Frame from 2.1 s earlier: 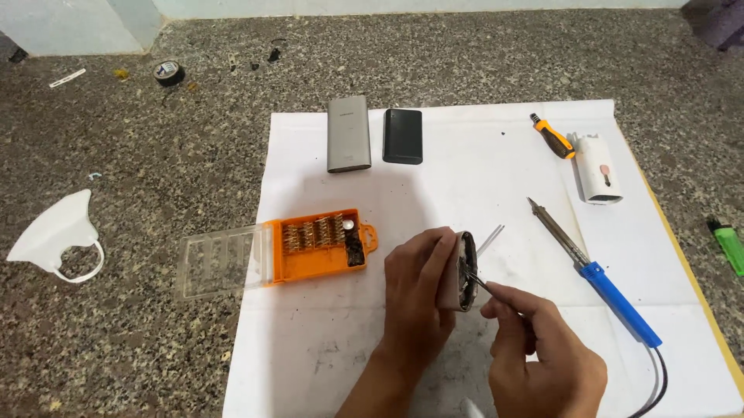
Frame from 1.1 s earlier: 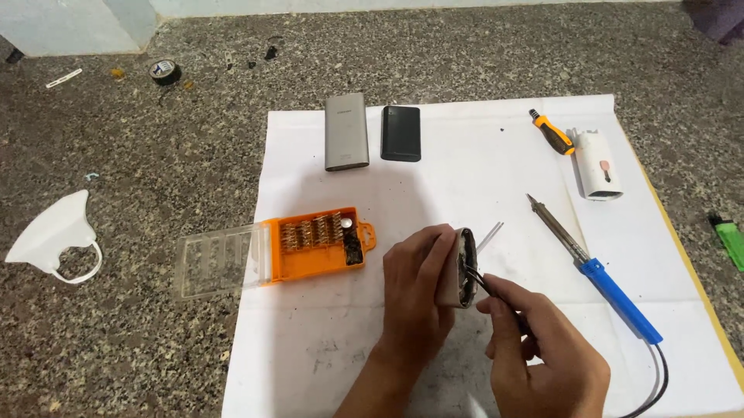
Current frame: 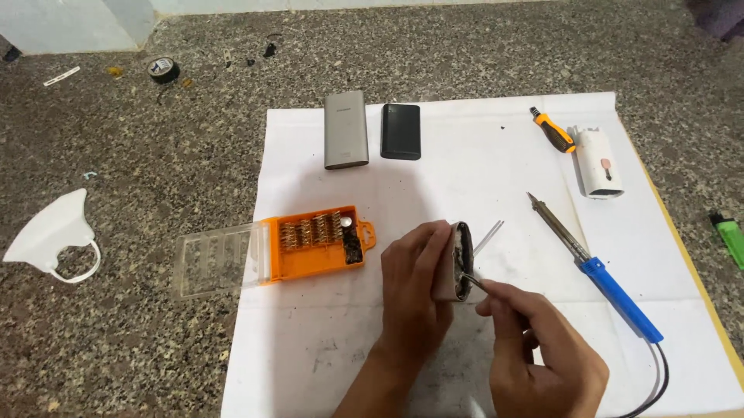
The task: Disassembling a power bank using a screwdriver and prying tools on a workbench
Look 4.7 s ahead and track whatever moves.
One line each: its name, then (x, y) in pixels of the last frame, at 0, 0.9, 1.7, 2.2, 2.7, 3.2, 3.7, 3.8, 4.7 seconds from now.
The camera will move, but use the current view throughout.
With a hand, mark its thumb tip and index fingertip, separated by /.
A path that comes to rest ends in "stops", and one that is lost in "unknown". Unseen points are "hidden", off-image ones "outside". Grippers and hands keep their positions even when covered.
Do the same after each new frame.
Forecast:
rose gold power bank: (451, 262) (454, 265) (451, 262) (423, 255) (404, 263) (419, 260) (438, 260) (437, 260) (448, 275)
metal tweezers: (491, 293) (494, 289) (489, 281) (543, 271) (542, 284) stops
blue-handled screwdriver: (475, 252) (475, 252) (475, 252) (475, 252) (475, 252) (481, 268) (503, 297) (500, 298) (542, 340)
left hand: (446, 262)/(444, 230) (449, 266)/(447, 233) (445, 265)/(443, 232) (431, 263)/(421, 223) (382, 251)/(390, 233) (374, 236)/(417, 235) (371, 248)/(430, 238) (370, 248)/(432, 239) (374, 243)/(445, 255)
right hand: (503, 294)/(486, 286) (502, 292)/(486, 279) (528, 301)/(487, 273) (553, 279)/(540, 257) (467, 320)/(454, 295) (459, 322)/(451, 292) (460, 325)/(453, 305) (461, 327)/(456, 308) (502, 323)/(525, 291)

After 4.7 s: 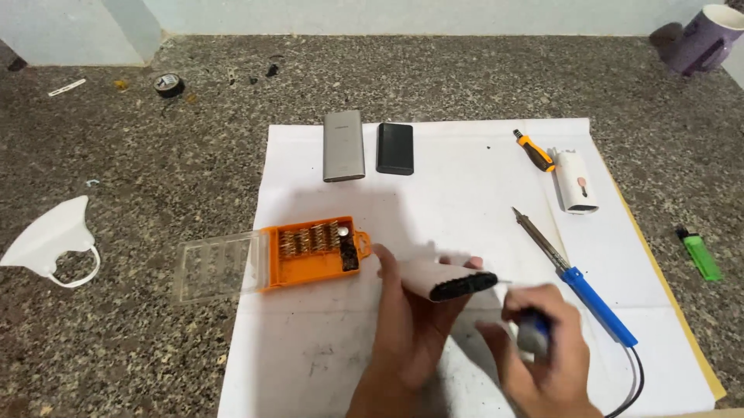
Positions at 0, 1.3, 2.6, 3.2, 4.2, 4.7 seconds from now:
rose gold power bank: (442, 280) (464, 270) (442, 261) (447, 266) stops
blue-handled screwdriver: (524, 313) hidden (593, 247) (517, 305) (614, 340) (617, 343)
left hand: (374, 248)/(439, 261) (450, 268)/(479, 237) (451, 272)/(475, 232) (470, 282)/(485, 290) (510, 322)/(544, 315) (521, 324)/(557, 326)

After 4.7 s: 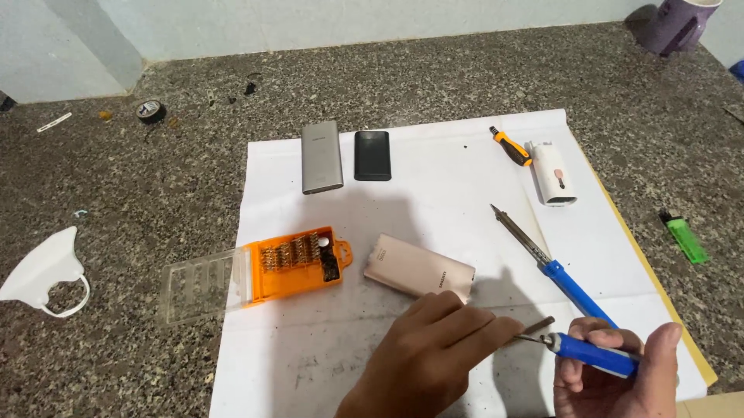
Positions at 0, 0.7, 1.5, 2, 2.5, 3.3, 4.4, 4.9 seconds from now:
blue-handled screwdriver: (549, 341) (537, 352) (527, 359) (505, 361) (453, 349) (461, 346) (460, 347) (453, 350)
left hand: (480, 325)/(515, 325) (472, 332)/(506, 339) (499, 348)/(499, 357) (484, 359)/(483, 358) (430, 338)/(429, 338) (395, 340)/(409, 343) (390, 353)/(411, 343) (400, 353)/(411, 350)
right hand: (673, 333)/(597, 342) (603, 322)/(578, 358) (584, 335)/(568, 360) (549, 332)/(537, 358) (470, 370)/(463, 344) (462, 362)/(466, 346) (459, 362)/(463, 347) (460, 368)/(461, 353)

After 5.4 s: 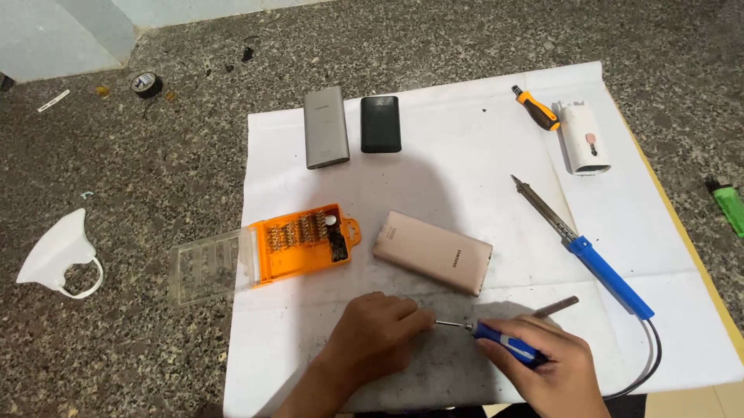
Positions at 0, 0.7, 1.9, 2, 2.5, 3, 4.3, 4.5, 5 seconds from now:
blue-handled screwdriver: (474, 329) (463, 336) (458, 339) (458, 337) (459, 326) (457, 327) (462, 336) stops
left hand: (408, 329)/(426, 325) (411, 338)/(421, 336) (407, 339)/(413, 344) (410, 338)/(415, 343) (420, 322)/(422, 327) (400, 318)/(404, 317) (386, 326)/(399, 336) (386, 336)/(401, 336) (404, 333)/(413, 343)
right hand: (480, 346)/(482, 330) (468, 351)/(468, 332) (459, 352)/(459, 328) (459, 350)/(459, 327) (463, 337)/(460, 326) (463, 337)/(461, 326) (469, 341)/(462, 332) (467, 340)/(461, 332) (467, 324)/(502, 357)

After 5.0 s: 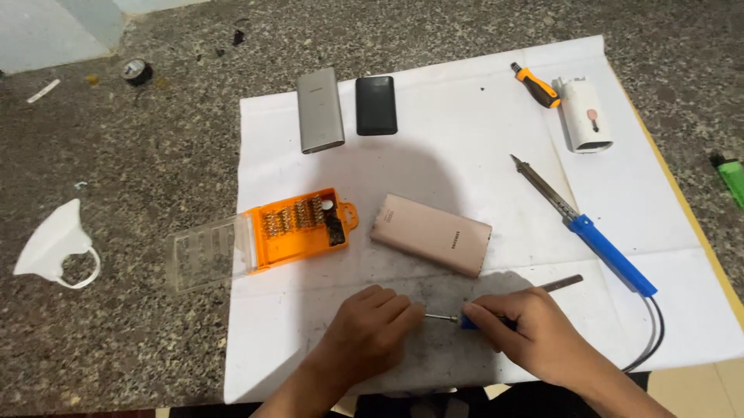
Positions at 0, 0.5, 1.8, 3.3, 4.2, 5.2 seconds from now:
rose gold power bank: (431, 235) (431, 235) (450, 250) (445, 244) (448, 242) (448, 238)
blue-handled screwdriver: (460, 319) (491, 293) (652, 262) (551, 205) (552, 208) (419, 197)
left hand: (399, 316)/(409, 326) (435, 297)/(444, 305) (465, 277)/(457, 214) (467, 254)/(449, 225) (468, 253)/(450, 224) (459, 246)/(446, 228)
right hand: (463, 306)/(498, 338) (542, 288)/(531, 273) outside (697, 124)/(686, 151) (712, 167)/(689, 183) (457, 141)/(478, 134)

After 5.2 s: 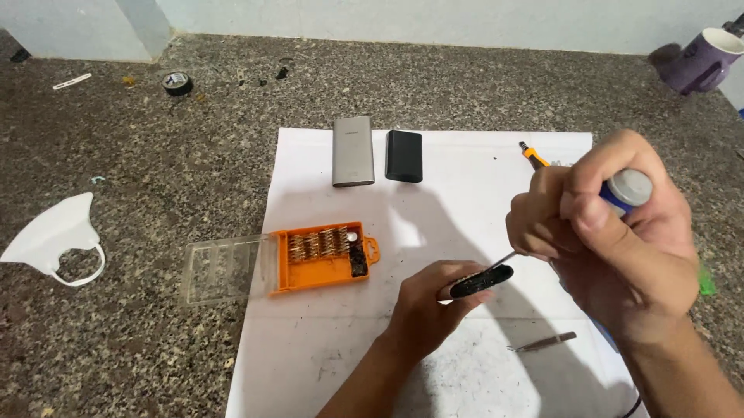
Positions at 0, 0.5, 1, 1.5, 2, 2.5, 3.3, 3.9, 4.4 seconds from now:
blue-handled screwdriver: (529, 244) (512, 221) (505, 213) (505, 206) (502, 204) (538, 261) (519, 238) (517, 233) (537, 242)
left hand: (484, 292)/(474, 274) (479, 286)/(476, 264) (480, 288)/(475, 262) (479, 287)/(478, 262) (482, 290)/(474, 261) (490, 292)/(483, 268) (489, 293)/(478, 264) (487, 290)/(478, 265) (485, 288)/(492, 263)
right hand: (578, 209)/(582, 205) (565, 129)/(558, 164) (531, 80)/(545, 136) (521, 73)/(541, 120) (508, 76)/(533, 122) (646, 221)/(632, 251) (562, 138)/(587, 185) (553, 129)/(579, 173) (600, 139)/(612, 188)

